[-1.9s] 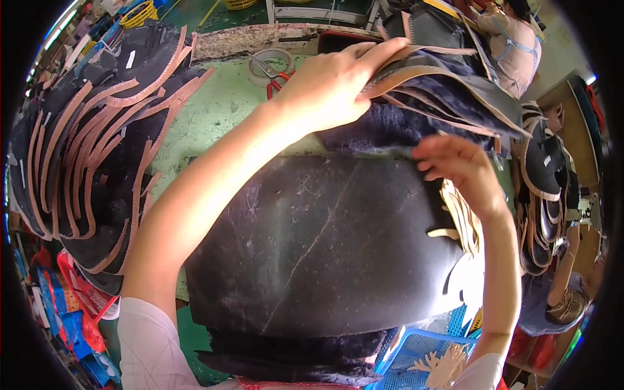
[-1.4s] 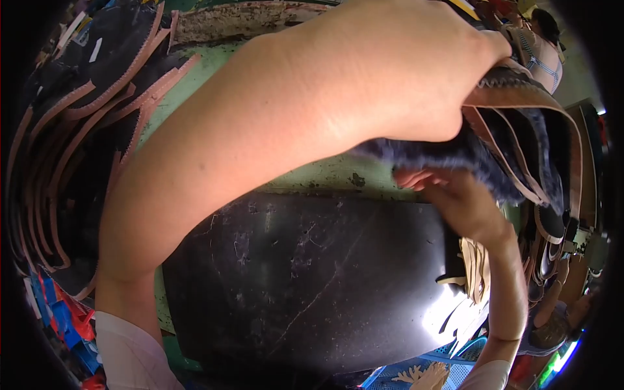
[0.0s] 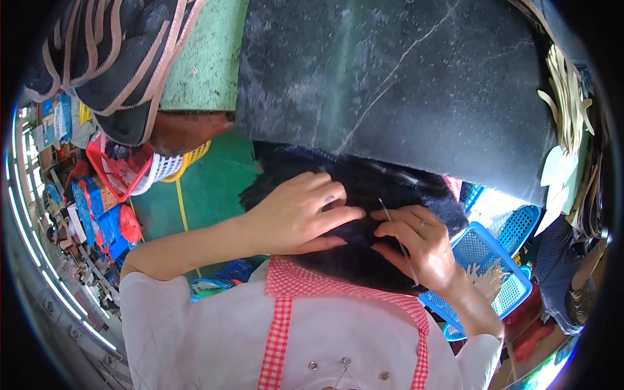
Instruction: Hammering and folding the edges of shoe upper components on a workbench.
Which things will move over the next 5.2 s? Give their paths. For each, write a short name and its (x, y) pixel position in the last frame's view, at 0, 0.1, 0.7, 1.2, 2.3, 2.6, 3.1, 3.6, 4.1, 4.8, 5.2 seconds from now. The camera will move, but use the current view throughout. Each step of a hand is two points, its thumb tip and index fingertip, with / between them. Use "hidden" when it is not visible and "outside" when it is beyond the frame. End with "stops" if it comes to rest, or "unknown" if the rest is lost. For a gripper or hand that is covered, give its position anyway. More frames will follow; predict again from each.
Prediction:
bundle of dark fur-lined shoe uppers: (356, 216) (361, 212) (359, 209) (359, 211) (358, 218) (357, 222) (362, 242) (367, 248) stops
thin silver marking pen: (398, 240) (416, 216) (381, 233) (398, 226) (431, 211) (421, 217) (420, 234) (400, 234) hidden hidden hidden
left hand: (336, 242)/(359, 214) (344, 234)/(360, 205) (352, 231)/(363, 211) (352, 233)/(364, 212) (359, 229)/(382, 165) (352, 242)/(369, 204) (360, 258)/(375, 232) (360, 265)/(372, 237) (360, 266)/(369, 236) (365, 270)/(376, 242) (366, 268)/(376, 241)
right hand: (375, 245)/(381, 232) (398, 241)/(400, 238) (381, 236)/(388, 248) (393, 208)/(395, 224) (415, 195)/(417, 196) (403, 207)/(408, 203) (406, 231)/(413, 227) (409, 230)/(408, 247) (408, 203)/(413, 209) (412, 219)/(409, 233) (413, 219)/(410, 233)

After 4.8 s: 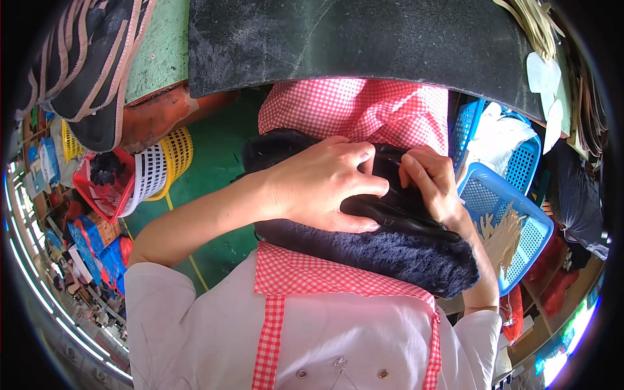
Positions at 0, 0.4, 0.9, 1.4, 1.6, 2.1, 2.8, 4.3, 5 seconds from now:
bundle of dark fur-lined shoe uppers: (366, 213) (366, 215) (372, 217) (379, 212) (379, 220) (256, 99) (394, 171) (452, 329) (421, 286)
left hand: (364, 228)/(370, 193) (365, 226)/(370, 193) (368, 235)/(396, 209) (371, 223)/(403, 177) (384, 202)/(381, 134) (363, 203)/(377, 120) (371, 184)/(417, 100) (388, 296)/(387, 255) (411, 268)/(406, 257)
right hand: (403, 159)/(406, 179) (405, 159)/(406, 179) (410, 141)/(410, 166) (419, 138)/(417, 157) (437, 109)/(439, 120) unknown

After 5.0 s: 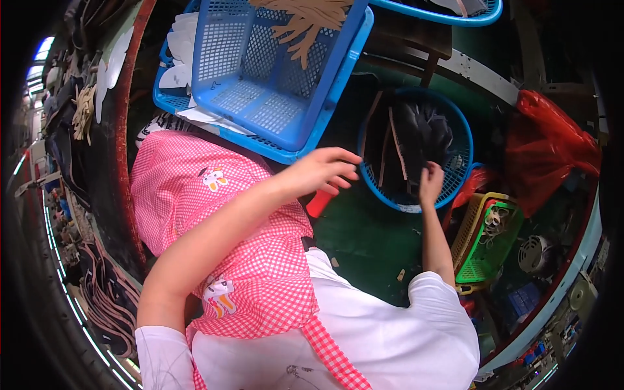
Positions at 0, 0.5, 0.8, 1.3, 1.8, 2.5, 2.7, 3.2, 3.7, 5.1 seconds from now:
bundle of dark fur-lined shoe uppers: (411, 144) (399, 139) (390, 152) (390, 152) (390, 152) hidden hidden hidden hidden hidden
wooden-handled hammer: hidden (92, 68) (92, 68) (92, 68) (92, 68) (70, 57) hidden (36, 182) (80, 229) (87, 228)
black shoe upper with tan trim: hidden hidden hidden hidden (62, 193) (78, 161) (70, 177) (69, 251) (115, 241) (122, 239)
left hand: (354, 166)/(358, 161) (157, 158)/(175, 145) (128, 177)/(140, 163) (121, 176)/(133, 161) (104, 153)/(107, 141) (75, 152)/(72, 155) (67, 166)/(63, 166) (70, 227)/(62, 215) (123, 240)/(116, 235) (130, 237)/(121, 235)
right hand: (424, 171)/(429, 164) (425, 148)/(428, 143) (452, 164)/(452, 161) (448, 58)/(443, 46) (113, 46)/(117, 40) (96, 40)/(96, 38) (62, 46)/(63, 42) (48, 161)/(54, 158) (93, 213)/(98, 201) (107, 222)/(108, 217)

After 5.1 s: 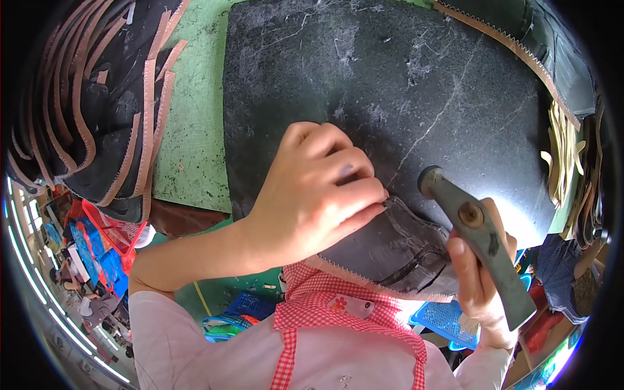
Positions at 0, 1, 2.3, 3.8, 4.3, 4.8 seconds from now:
stack of black uppers with tan trim: (541, 44) (541, 44) outside (570, 86) stops
wooden-handled hammer: (478, 234) (523, 202) (543, 236) (532, 250) (506, 257) (511, 242)
black shoe upper with tan trim: (385, 249) (402, 263) (228, 54) stops
black shoe upper with tan trim: hidden hidden (569, 147) (383, 255) (379, 262) (380, 264)
left hand: (363, 207)/(375, 196) (334, 230)/(334, 212) (556, 103)/(579, 91) (435, 210)/(445, 207) (425, 209)/(439, 207) (418, 218)/(434, 212)
right hand: (436, 241)/(443, 233) (499, 193)/(512, 184) unknown

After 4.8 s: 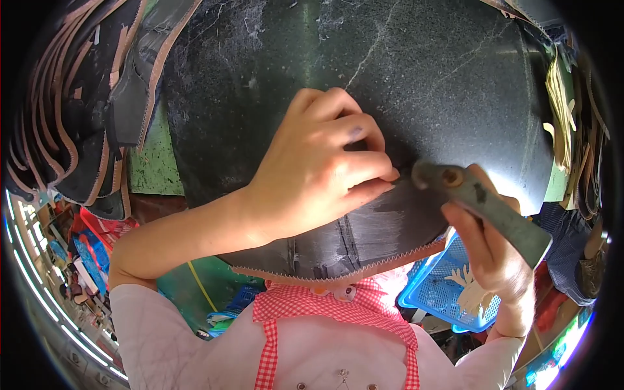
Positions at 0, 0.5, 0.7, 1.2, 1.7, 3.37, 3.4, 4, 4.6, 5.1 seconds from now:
wooden-handled hammer: (478, 200) (464, 214) (463, 218) (468, 203) (423, 220) (355, 266) (354, 264) (491, 234) (469, 220) (443, 224)
black shoe upper with tan trim: (327, 236) (324, 237) (328, 244) (326, 250) (312, 244) (300, 262) (301, 261) (309, 251) (383, 229) (376, 232)
left hand: (369, 184)/(383, 174) (364, 191)/(379, 178) (362, 199)/(379, 187) (355, 203)/(373, 195) (323, 201)/(337, 195) (297, 221)/(307, 214) (294, 220)/(303, 211) (324, 210)/(318, 203) (366, 188)/(378, 185) (349, 190)/(366, 184)
right hand: (439, 216)/(451, 198) (434, 220)/(431, 192) (430, 218)/(435, 190) (423, 221)/(431, 201) (403, 229)/(403, 217) (371, 240)/(364, 221) (369, 240)/(363, 223) (465, 240)/(472, 202) (457, 207)/(461, 180) (421, 221)/(420, 187)

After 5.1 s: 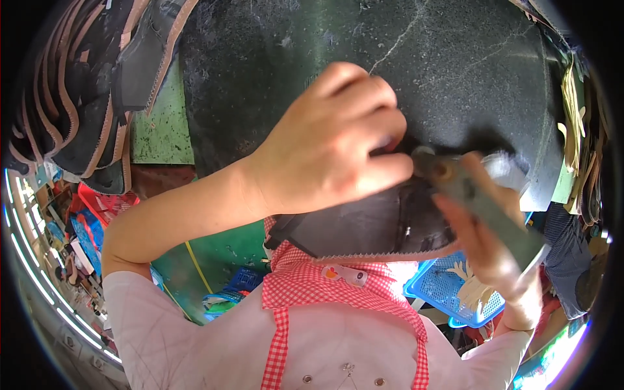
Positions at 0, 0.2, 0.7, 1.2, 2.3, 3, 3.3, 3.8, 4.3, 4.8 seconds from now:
wooden-handled hammer: (478, 200) (498, 183) (509, 200) (508, 209) (451, 222) (447, 211) (441, 213) (412, 222) (426, 223) (415, 210)
black shoe upper with tan trim: (402, 210) (404, 214) (402, 212) (400, 211) (393, 219) (381, 229) (376, 230) (364, 231) (369, 226) (365, 219)
left hand: (375, 165)/(395, 158) (371, 174)/(394, 166) (366, 179)/(375, 172) (368, 178)/(373, 169) (361, 189)/(374, 185) (327, 189)/(338, 182) (316, 190)/(330, 182) (313, 191)/(318, 177) (320, 195)/(322, 188) (323, 197)/(322, 173)
right hand: (446, 201)/(447, 166) (453, 189)/(453, 167) (463, 202)/(472, 168) (473, 210)/(474, 205) (428, 207)/(436, 180) (403, 221)/(409, 199) (389, 227)/(389, 197) (375, 229)/(380, 198) (385, 223)/(385, 191) (395, 204)/(405, 178)

